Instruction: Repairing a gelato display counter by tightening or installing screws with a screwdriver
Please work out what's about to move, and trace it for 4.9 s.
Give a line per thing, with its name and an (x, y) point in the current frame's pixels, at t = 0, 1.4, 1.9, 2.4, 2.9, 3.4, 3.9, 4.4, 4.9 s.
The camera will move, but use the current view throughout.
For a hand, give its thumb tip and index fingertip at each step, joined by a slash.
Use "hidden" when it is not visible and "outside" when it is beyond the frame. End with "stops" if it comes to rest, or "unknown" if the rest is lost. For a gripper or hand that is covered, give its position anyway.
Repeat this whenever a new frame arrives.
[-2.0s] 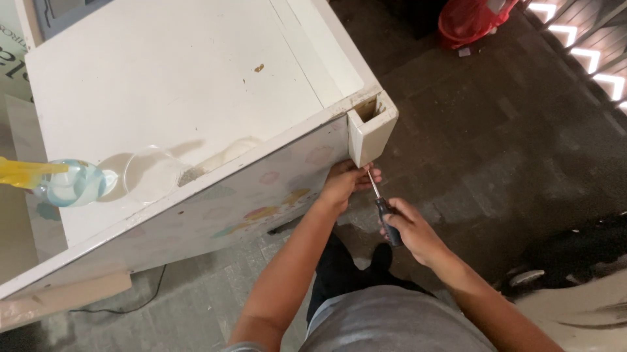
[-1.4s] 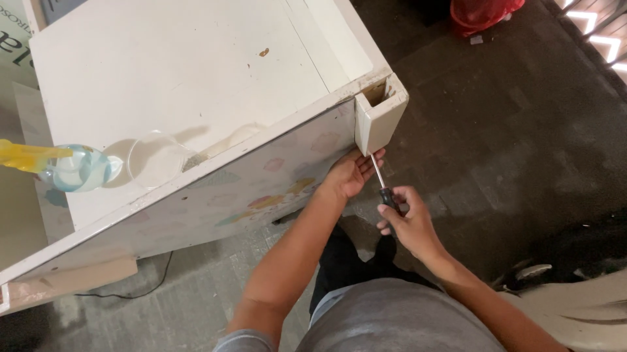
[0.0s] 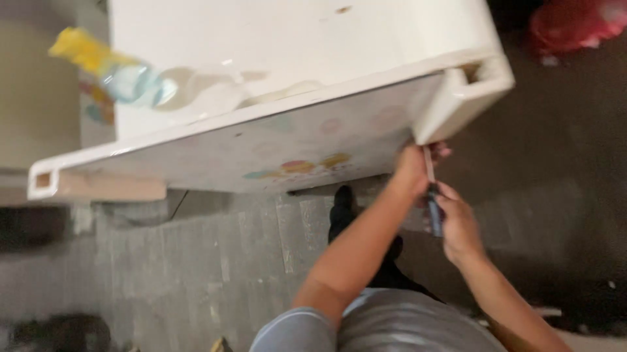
dark-handled screwdriver: (432, 190) (439, 223) (436, 236) (435, 246) (433, 255) (423, 192) (413, 186) (415, 186) (419, 184)
left hand: (420, 137)/(433, 135) (408, 169)/(416, 173) (178, 74)/(179, 68) (220, 62)/(221, 53) (398, 221)/(398, 225) (405, 178)/(408, 179) (405, 165)/(406, 165) (411, 162)/(412, 163) (412, 161)/(412, 162)
right hand: (440, 195)/(432, 184) (436, 242)/(439, 225) unknown

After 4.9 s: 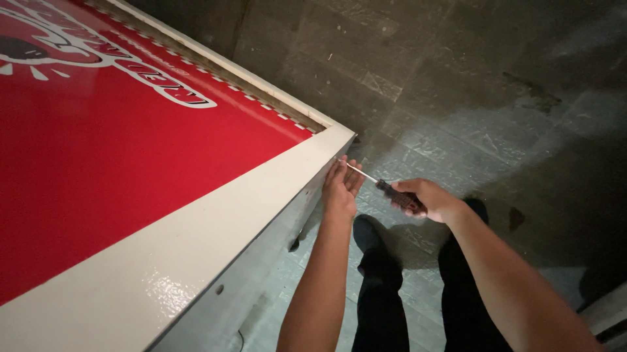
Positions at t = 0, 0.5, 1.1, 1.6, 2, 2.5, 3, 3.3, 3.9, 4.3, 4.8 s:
left hand: (341, 162)/(342, 157) (360, 171)/(363, 172) (353, 171)/(359, 170) (345, 168)/(351, 167) (341, 166)/(348, 165) (339, 165)/(346, 164) (337, 164)/(344, 162) (341, 166)/(344, 160) (345, 161)/(347, 160) (343, 165)/(347, 161) (337, 168)/(343, 164)
right hand: (396, 185)/(394, 197) (382, 204)/(389, 190) (415, 187)/(400, 211) (407, 195)/(403, 208) (404, 203)/(404, 202) (416, 191)/(405, 206) (418, 189)/(401, 211) (414, 188)/(409, 209) (404, 204)/(409, 196) (404, 202)/(408, 198) (410, 196)/(404, 203)

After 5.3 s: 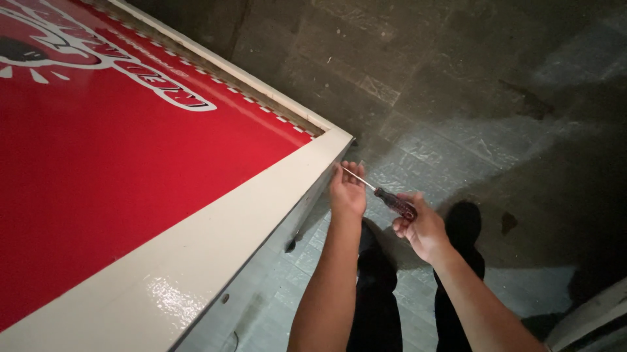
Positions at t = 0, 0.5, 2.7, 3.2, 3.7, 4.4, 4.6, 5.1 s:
dark-handled screwdriver: (378, 193) (376, 195) (493, 307) (402, 280) (398, 267) (399, 245) (406, 237) (396, 268)
right hand: (410, 198)/(400, 194) (406, 203)/(400, 204) outside/(522, 309) (438, 312)/(423, 267) (448, 297)/(425, 254) (445, 267)/(421, 238) (457, 244)/(430, 244) (425, 263)/(417, 289)

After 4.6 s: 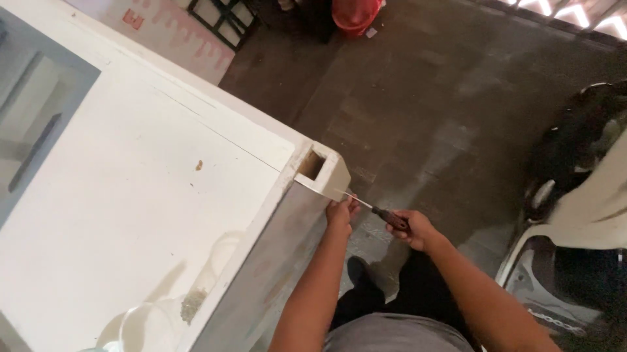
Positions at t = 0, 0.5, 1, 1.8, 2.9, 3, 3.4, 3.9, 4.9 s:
dark-handled screwdriver: (376, 210) (370, 221) (369, 223) (370, 225) (369, 224) (367, 225) (371, 222) (371, 222) (475, 209)
left hand: (350, 196)/(348, 195) (355, 203)/(354, 206) (347, 204)/(351, 206) (342, 205)/(349, 204) (355, 209)/(358, 207) (354, 211)/(355, 206) (357, 207)/(359, 208) (340, 201)/(341, 197) (333, 204)/(333, 200)
right hand: (396, 212)/(387, 217) (382, 219)/(379, 233) (372, 237)/(376, 223) (381, 243)/(384, 219) (383, 233)/(378, 231) (379, 237)/(377, 231) (377, 228)/(380, 221) (374, 226)/(376, 219) (473, 228)/(476, 216)

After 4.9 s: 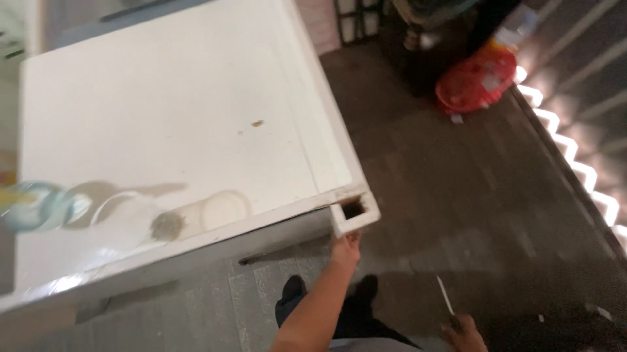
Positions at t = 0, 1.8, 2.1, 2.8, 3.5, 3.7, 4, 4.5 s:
dark-handled screwdriver: (452, 315) (396, 320) (381, 290) (357, 253) (358, 253) (364, 249) (354, 247) (357, 249)
left hand: (344, 226)/(345, 223) (249, 287)/(263, 281) (342, 272)/(343, 275) (343, 228)/(344, 227) (347, 227)/(348, 224) (350, 226)/(351, 228) (352, 232)/(352, 237) (351, 232)/(348, 235)
right hand: (440, 329)/(448, 321) (394, 330)/(396, 329) (380, 295)/(381, 299) (360, 257)/(355, 257) (364, 258)/(356, 257) (370, 251)/(365, 256) (360, 253)/(355, 253) (354, 259)/(362, 254)

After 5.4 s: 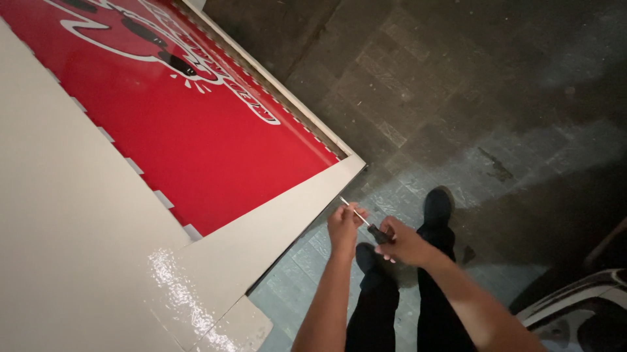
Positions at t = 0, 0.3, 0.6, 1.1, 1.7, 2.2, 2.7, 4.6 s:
dark-handled screwdriver: (371, 228) (374, 227) (373, 229) (375, 227) (373, 230) (439, 248) (477, 259) hidden
left hand: (349, 205)/(354, 204) (351, 202)/(352, 203) (347, 203)/(352, 200) (342, 199)/(344, 195) (336, 195)/(340, 201) (335, 197)/(339, 197) (334, 196)/(337, 205) outside
right hand: (378, 248)/(380, 232) (383, 229)/(379, 225) (374, 238)/(379, 230) (376, 235)/(384, 224) (381, 246)/(380, 229) (436, 265)/(443, 254) (473, 272)/(483, 264) unknown

